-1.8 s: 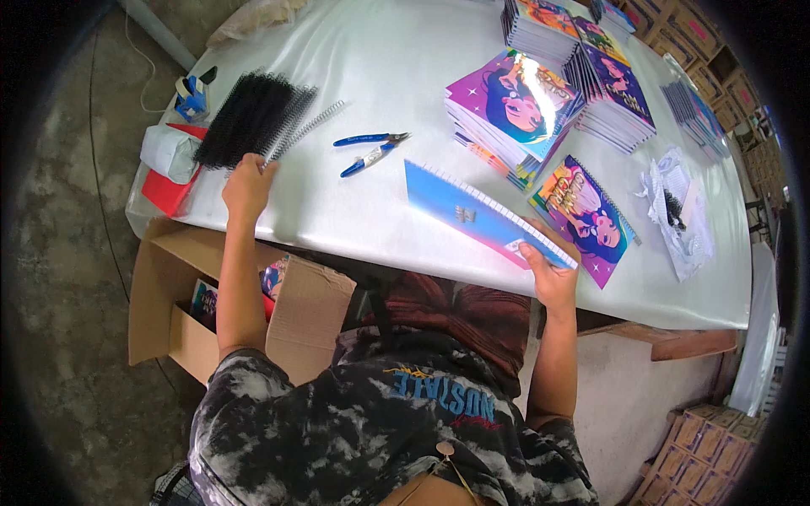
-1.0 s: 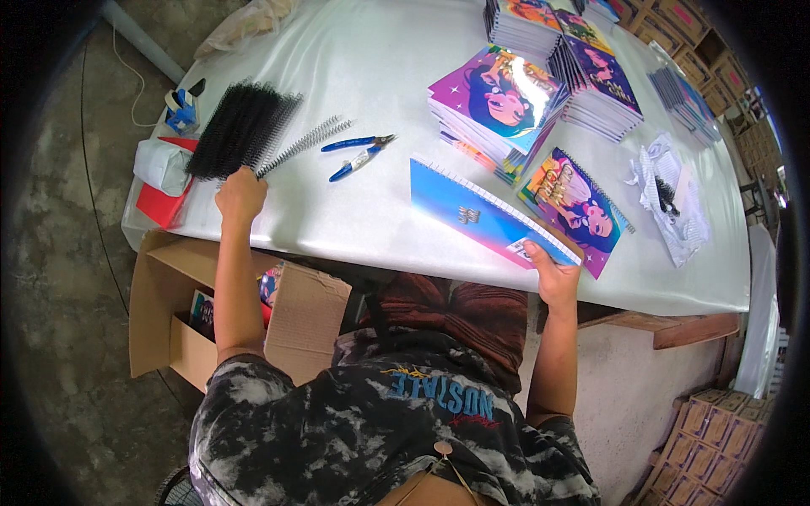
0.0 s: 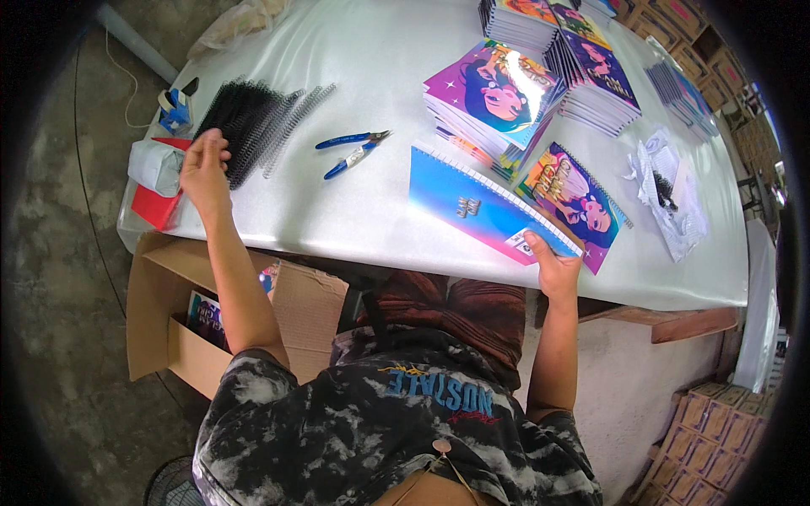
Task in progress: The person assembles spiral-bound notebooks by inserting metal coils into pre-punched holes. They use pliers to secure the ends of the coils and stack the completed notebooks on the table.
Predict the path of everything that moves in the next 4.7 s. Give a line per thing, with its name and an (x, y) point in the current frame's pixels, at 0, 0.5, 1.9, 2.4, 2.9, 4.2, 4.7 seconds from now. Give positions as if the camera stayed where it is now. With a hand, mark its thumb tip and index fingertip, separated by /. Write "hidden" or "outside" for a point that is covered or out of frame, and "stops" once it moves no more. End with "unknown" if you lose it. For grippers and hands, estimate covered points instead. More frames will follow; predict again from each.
Glam Girl notebook: (483, 209) (488, 209) (490, 210) (487, 223) (483, 223) (464, 241) (463, 242)
black spiral coil: hidden (296, 175) (355, 193) (395, 154) (334, 158) (392, 175) (396, 157)
left hand: (210, 134)/(216, 134) (217, 133)/(228, 139) (415, 120)/(409, 162) (416, 165)/(423, 143) (410, 149)/(411, 153) (400, 195)/(417, 152) (386, 169)/(258, 45)
right hand: (527, 235)/(531, 210) (532, 239)/(535, 214) (531, 244)/(533, 221) (530, 248)/(534, 227) (528, 246)/(527, 224) (501, 268)/(504, 243) (490, 263)/(495, 243)

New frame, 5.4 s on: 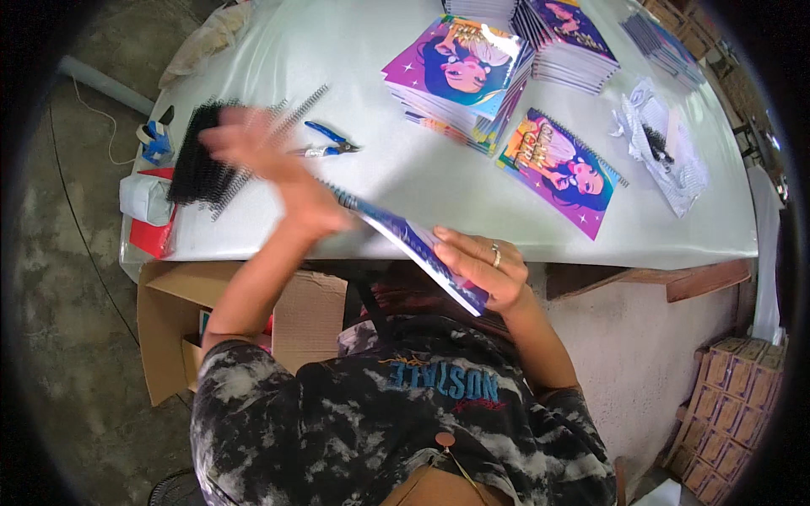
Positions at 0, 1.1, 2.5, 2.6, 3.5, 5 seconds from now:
Glam Girl notebook: (415, 250) (434, 249) (445, 228) (438, 231) (494, 260) (583, 180)
black spiral coil: (335, 192) (399, 200) (436, 192) (444, 220) (520, 204) (570, 208)
left hand: (366, 241)/(292, 141) (431, 262)/(333, 128) (467, 216)/(435, 121) (460, 263)/(431, 148) (480, 189)/(489, 182) (540, 198)/(545, 148)
right hand: (455, 256)/(448, 238) (455, 258)/(453, 237) (434, 227)/(428, 195) (440, 234)/(429, 196) (508, 215)/(508, 225) (582, 238)/(618, 236)

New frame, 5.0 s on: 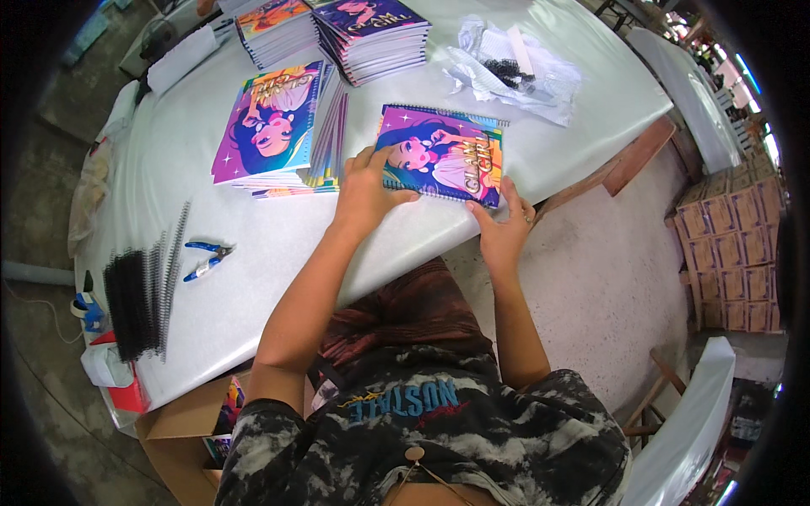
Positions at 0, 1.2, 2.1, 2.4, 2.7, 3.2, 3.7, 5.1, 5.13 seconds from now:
Glam Girl notebook: (440, 157) (425, 162) stops
Glam Girl notebook: (271, 121) (323, 260) (325, 260) (344, 231) (346, 232) (343, 235) (342, 239) (330, 290) (324, 285)
black spiral coil: (437, 194) (396, 213) stops
black spiral coil: hidden hidden hidden (162, 276) (231, 328) (236, 242) (213, 253) (225, 258) (215, 260)
left hand: (409, 197)/(389, 149) (237, 291)/(239, 277) (138, 354)/(135, 349) (114, 325)/(111, 312) (213, 260)/(231, 267) (224, 233)/(240, 252) (239, 254)/(229, 237) (322, 346)/(273, 304) (319, 341)/(263, 294)
right hand: (472, 208)/(508, 183) (382, 260)/(375, 235) (367, 255)/(349, 239) (387, 225)/(377, 203) (392, 230)/(384, 207) (390, 237)/(377, 218) (389, 238)/(377, 217) (363, 301)/(353, 275) (358, 302)/(348, 277)

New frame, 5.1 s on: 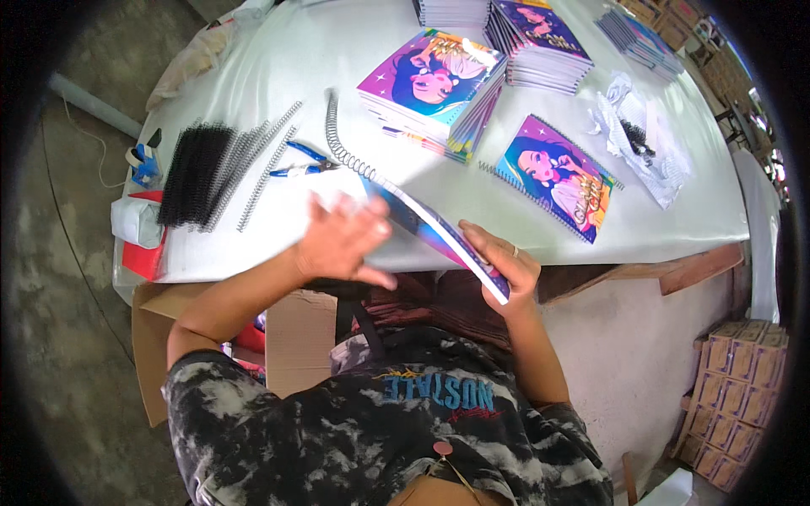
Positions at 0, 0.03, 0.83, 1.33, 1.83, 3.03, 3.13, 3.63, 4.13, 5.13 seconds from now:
Glam Girl notebook: (433, 233) (429, 226) (432, 229) (408, 241) (417, 228) (409, 227) (412, 217) (401, 200) (480, 240) (566, 238)
black spiral coil: (344, 154) (332, 151) (330, 167) (297, 180) (341, 180) (359, 185) (349, 159) (370, 165) (477, 177) (577, 183)
left hand: (388, 283)/(381, 217) (388, 277)/(373, 204) (396, 281)/(367, 193) (397, 259)/(338, 158) (416, 258)/(368, 179) (415, 292)/(404, 195) (418, 290)/(409, 188) (437, 302)/(425, 204) (442, 195)/(459, 174) (540, 147)/(538, 138)
right hand: (464, 256)/(470, 228) (459, 255)/(464, 227) (451, 240)/(452, 215) (434, 253)/(434, 225) (440, 239)/(439, 216) (425, 236)/(417, 201) (421, 236)/(413, 201) (421, 234)/(421, 190) (479, 242)/(501, 178) (562, 177)/(571, 164)

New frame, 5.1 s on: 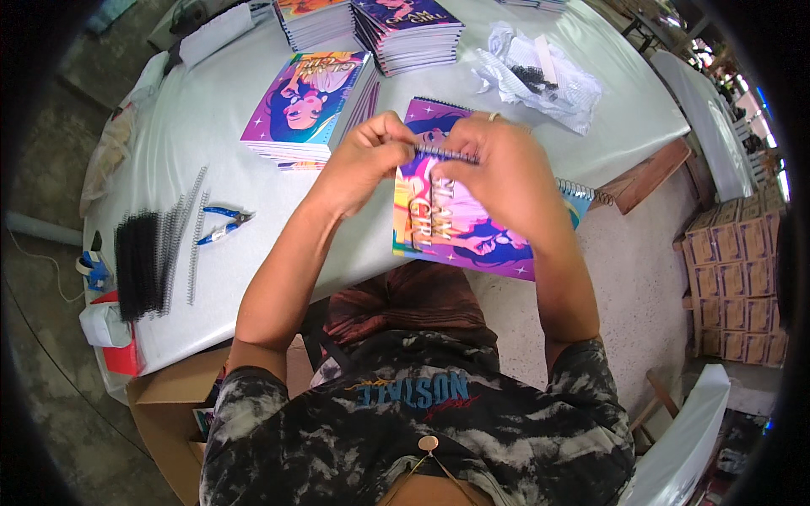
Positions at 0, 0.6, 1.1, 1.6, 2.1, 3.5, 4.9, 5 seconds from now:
Glam Girl notebook: (475, 218) (460, 137) (461, 143) stops
Glam Girl notebook: (305, 100) (305, 100) (305, 100) (304, 124) (352, 212) (352, 205) (343, 235) (346, 240)
black spiral coil: (471, 158) (467, 105) stops
black spiral coil: (196, 248) (196, 248) (196, 248) (196, 248) (194, 246) (246, 190) (252, 216) (230, 225)
left hand: (411, 143)/(411, 133) (423, 173)/(399, 131) (422, 179)/(407, 143) (296, 194)/(297, 170) (188, 291)/(178, 286) (242, 188)/(248, 203) (256, 236)/(252, 212) (259, 238)/(254, 216)
right hand: (444, 161)/(451, 144) (456, 160)/(481, 131) (487, 189)/(515, 167) (480, 197)/(505, 165) (401, 201)/(402, 189) (401, 198)/(390, 176) (394, 236)/(373, 219) (394, 238)/(374, 222)

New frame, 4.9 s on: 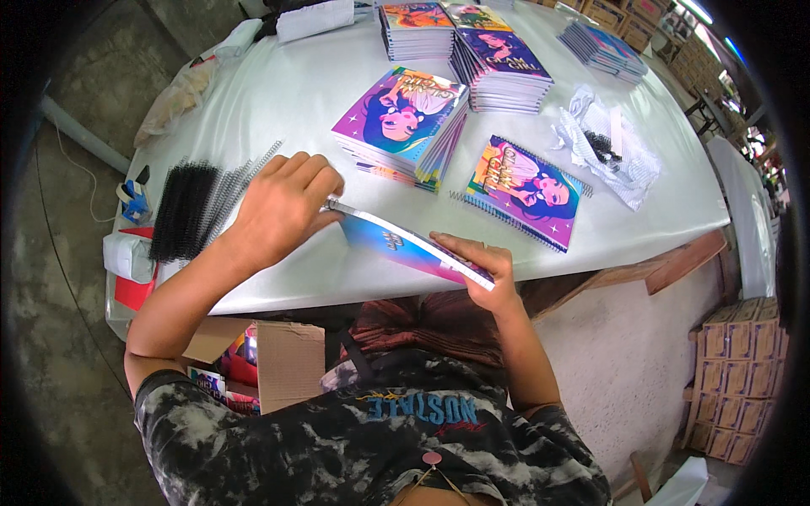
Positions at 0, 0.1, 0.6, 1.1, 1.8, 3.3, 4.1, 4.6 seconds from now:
Glam Girl notebook: (408, 247) (410, 252) (398, 261) (390, 277) (393, 264) (366, 235) (464, 263) (584, 132)
black spiral coil: (334, 204) (310, 205) (322, 211) (309, 235) (311, 206) (378, 205) (491, 233) (542, 157)
left hand: (328, 223)/(332, 199) (329, 226)/(333, 204) (366, 268)/(336, 190) (379, 272)/(331, 229) (393, 306)/(345, 225) (443, 332)/(428, 247) (455, 225)/(462, 214) (512, 151)/(498, 146)
right hand: (454, 261)/(440, 240) (454, 262)/(441, 243) (428, 285)/(425, 261) (423, 294)/(420, 268) (416, 286)/(412, 263) (405, 278)/(407, 238) (475, 244)/(487, 235) (597, 202)/(619, 207)

